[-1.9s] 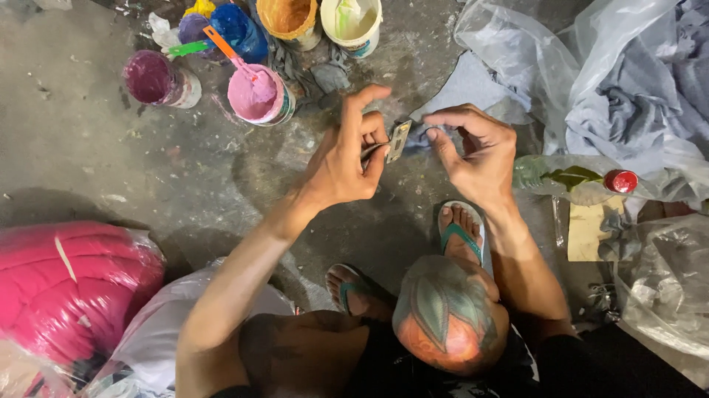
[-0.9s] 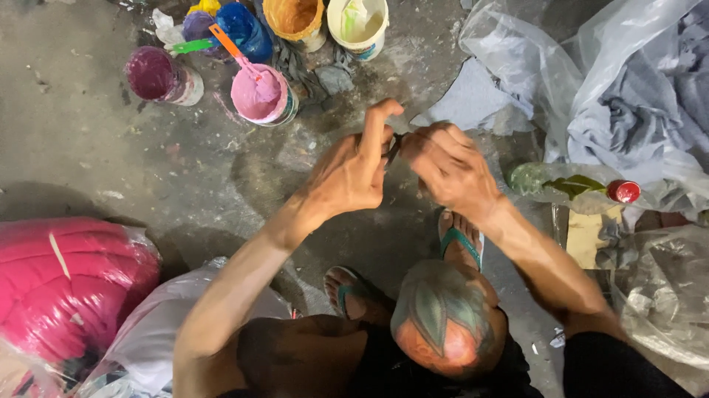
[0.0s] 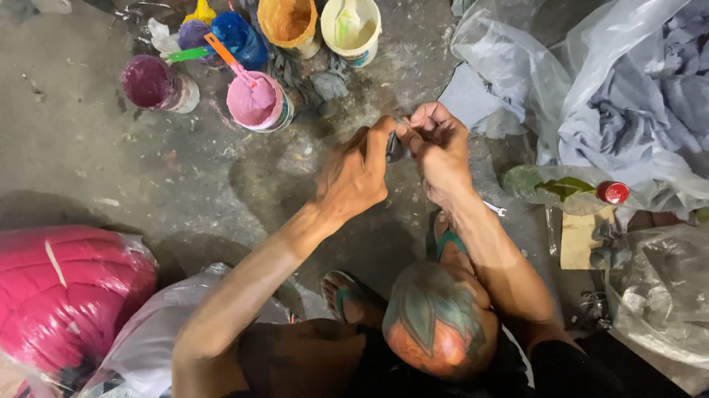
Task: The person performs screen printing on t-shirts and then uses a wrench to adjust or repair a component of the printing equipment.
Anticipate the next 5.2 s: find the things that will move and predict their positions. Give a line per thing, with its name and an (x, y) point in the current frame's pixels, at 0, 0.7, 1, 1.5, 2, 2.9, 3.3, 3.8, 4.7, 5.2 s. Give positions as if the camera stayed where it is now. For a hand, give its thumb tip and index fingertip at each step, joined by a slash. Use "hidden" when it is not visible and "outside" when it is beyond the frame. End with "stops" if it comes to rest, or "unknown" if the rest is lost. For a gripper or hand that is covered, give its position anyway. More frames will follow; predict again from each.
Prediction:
small metal bracket with bolts: (392, 144) (370, 146) (365, 139) (375, 136) (375, 128) (382, 142) (384, 150) (377, 169) (367, 173) (380, 153)
small grey-blue rag: (408, 135) (378, 141) (429, 150) (396, 148) (394, 112) (394, 125) (428, 120) (393, 142) (391, 166) (408, 134)
left hand: (371, 149)/(393, 119) (356, 167)/(374, 116) (352, 148)/(358, 107) (358, 151)/(371, 114) (363, 143)/(364, 105) (374, 142)/(367, 111) (377, 150)/(371, 115) (375, 166)/(377, 124) (354, 171)/(368, 117) (361, 160)/(373, 113)
right hand: (399, 123)/(413, 122) (388, 149)/(385, 161) (446, 139)/(440, 135) (414, 145)/(404, 138) (389, 138)/(381, 135) (393, 131)/(391, 134) (429, 113)/(436, 112) (402, 161)/(397, 167) (395, 175)/(393, 167) (408, 138)/(428, 136)

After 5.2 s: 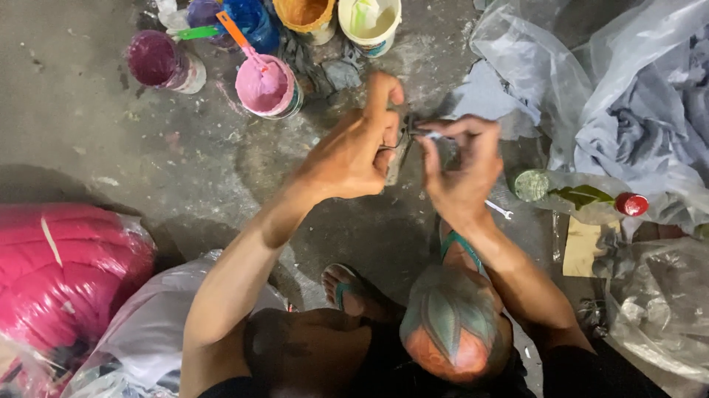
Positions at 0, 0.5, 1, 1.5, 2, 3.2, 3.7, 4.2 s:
small metal bracket with bolts: (399, 150) (393, 136) (394, 134) (394, 105) (390, 105) (413, 141) (403, 131) (415, 150)
small grey-blue rag: (429, 132) (427, 152) (415, 150) (407, 134) (420, 132) (410, 103) (471, 111) (431, 117)
left hand: (378, 156)/(397, 108) (369, 138)/(372, 90) (376, 131)/(364, 88) (372, 123)/(355, 77) (374, 109)/(345, 70) (393, 123)/(371, 86) (383, 134)/(355, 84) (399, 143)/(376, 96)
right hand: (428, 136)/(451, 135) (439, 145)/(444, 151) (432, 165)/(419, 163) (410, 167)/(404, 162) (436, 148)/(429, 143) (424, 115)/(419, 118) (480, 104)/(500, 91) (448, 118)/(431, 135)

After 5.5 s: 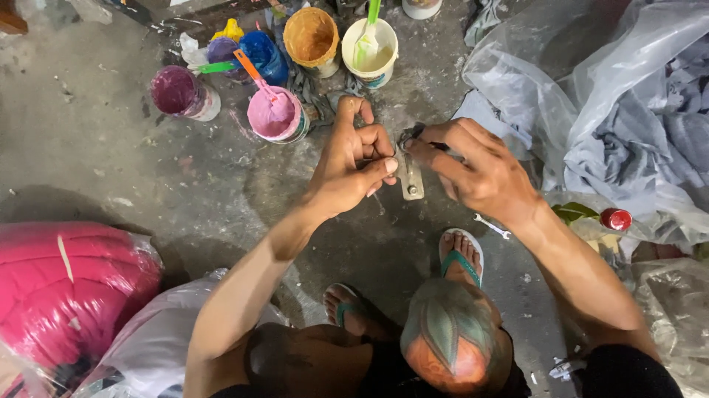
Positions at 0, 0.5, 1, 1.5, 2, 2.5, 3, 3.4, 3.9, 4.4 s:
small metal bracket with bolts: (409, 168) (411, 173) (401, 171) (410, 183) (413, 182) (408, 182) (412, 179) (419, 179) (415, 180) (414, 197)
small grey-blue rag: (417, 136) (448, 136) (459, 147) (456, 166) (437, 163) (426, 155) (418, 154) (457, 172) (427, 174) (432, 180)
left hand: (394, 159)/(376, 121) (388, 167)/(373, 125) (387, 167)/(376, 125) (397, 177)/(394, 141) (400, 177)/(397, 141) (397, 175)/(394, 139) (402, 177)/(395, 142) (405, 175)/(391, 135) (403, 173)/(395, 140) (399, 187)/(406, 151)
right hand: (432, 153)/(425, 160) (454, 123)/(446, 127) (465, 135)/(466, 129) (456, 148)/(468, 145) (431, 165)/(449, 154) (423, 173)/(419, 170) (429, 169)/(437, 169) (459, 155)/(492, 151) (437, 180)/(446, 176) (429, 174)/(434, 168)

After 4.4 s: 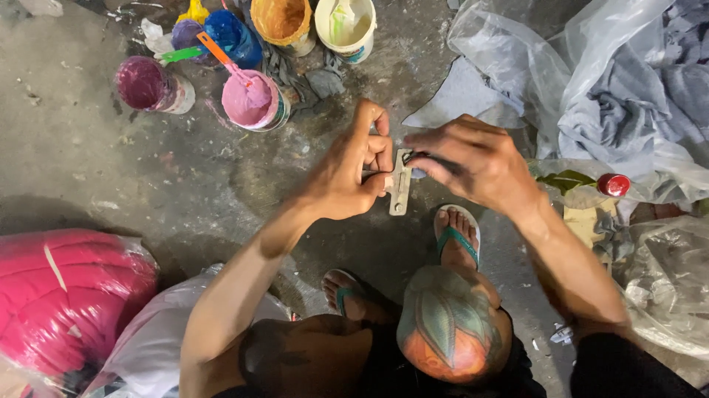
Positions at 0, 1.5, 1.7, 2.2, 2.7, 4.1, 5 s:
small metal bracket with bolts: (401, 182) (387, 181) (388, 181) (399, 151) (392, 147) (388, 152) (386, 144)
small grey-blue rag: (418, 163) (419, 155) (407, 159) (412, 148) (405, 143) (402, 143) (398, 141)
left hand: (385, 172)/(388, 133) (380, 175)/(375, 127) (381, 173)/(375, 126) (387, 156)/(378, 141) (381, 151)/(369, 135) (374, 162)/(383, 138) (363, 172)/(385, 127)
right hand: (415, 157)/(420, 150) (418, 156)/(413, 145) (410, 159)/(401, 160) (412, 140)/(407, 134) (406, 130)/(395, 133) (414, 138)/(411, 145) (411, 143)/(405, 145)

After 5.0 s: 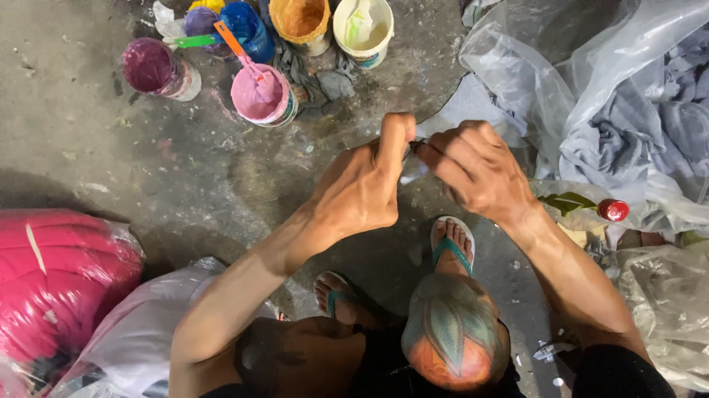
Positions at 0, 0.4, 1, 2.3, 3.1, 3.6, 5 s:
small metal bracket with bolts: (409, 151) (417, 222) (425, 204) (386, 205) (408, 204) (427, 180) hidden
small grey-blue rag: (419, 149) (488, 90) (434, 95) (462, 135) (434, 90) (492, 62) hidden
left hand: (382, 177)/(412, 134) (414, 212)/(427, 96) (414, 196)/(422, 97) (378, 202)/(404, 82) (399, 196)/(421, 92) (422, 171)/(449, 48) unknown
right hand: (433, 152)/(425, 153) (503, 87)/(505, 86) (433, 100)/(431, 102) (475, 142)/(456, 133) (438, 89)/(427, 86) (485, 56)/(472, 35) unknown

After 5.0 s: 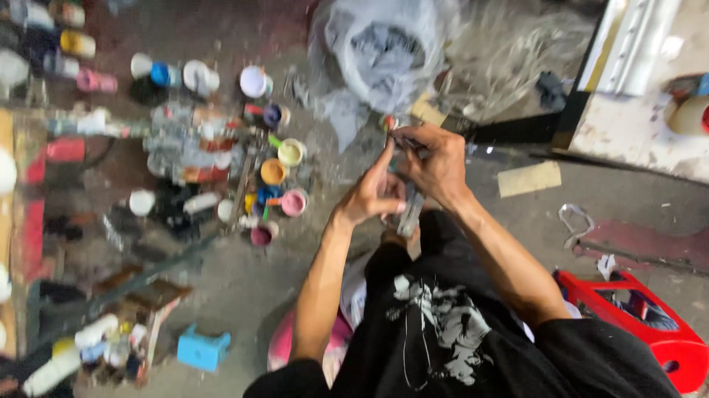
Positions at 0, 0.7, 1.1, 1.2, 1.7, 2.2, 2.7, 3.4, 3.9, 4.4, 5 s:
small metal bracket with bolts: (411, 210) (412, 222) (429, 226) (428, 225) (413, 260) (415, 229) (418, 246) (404, 261) (400, 262) (410, 267) (398, 284)
small grey-blue rag: (401, 142) (423, 208) (441, 208) (441, 213) (420, 242) (430, 205) (425, 236) (409, 253) (431, 219) (420, 260) (406, 257)
left hand: (412, 207)/(396, 119) (402, 219)/(383, 146) (428, 236)/(426, 184) (423, 237)/(420, 187) (403, 249)/(408, 199) (407, 235)/(410, 211) (409, 243)/(400, 220) (398, 269)/(411, 239) (381, 270)/(384, 244) (394, 276)/(407, 255) (387, 286)/(389, 276)
right hand: (406, 150)/(397, 141) (429, 202)/(419, 200) (432, 205)/(431, 201) (432, 207)/(431, 204) (426, 228)/(409, 235) (416, 203)/(416, 202) (429, 220)/(416, 226) (412, 286)/(421, 277) (439, 212)/(440, 209) (426, 278)/(414, 268) (418, 267)/(403, 265)

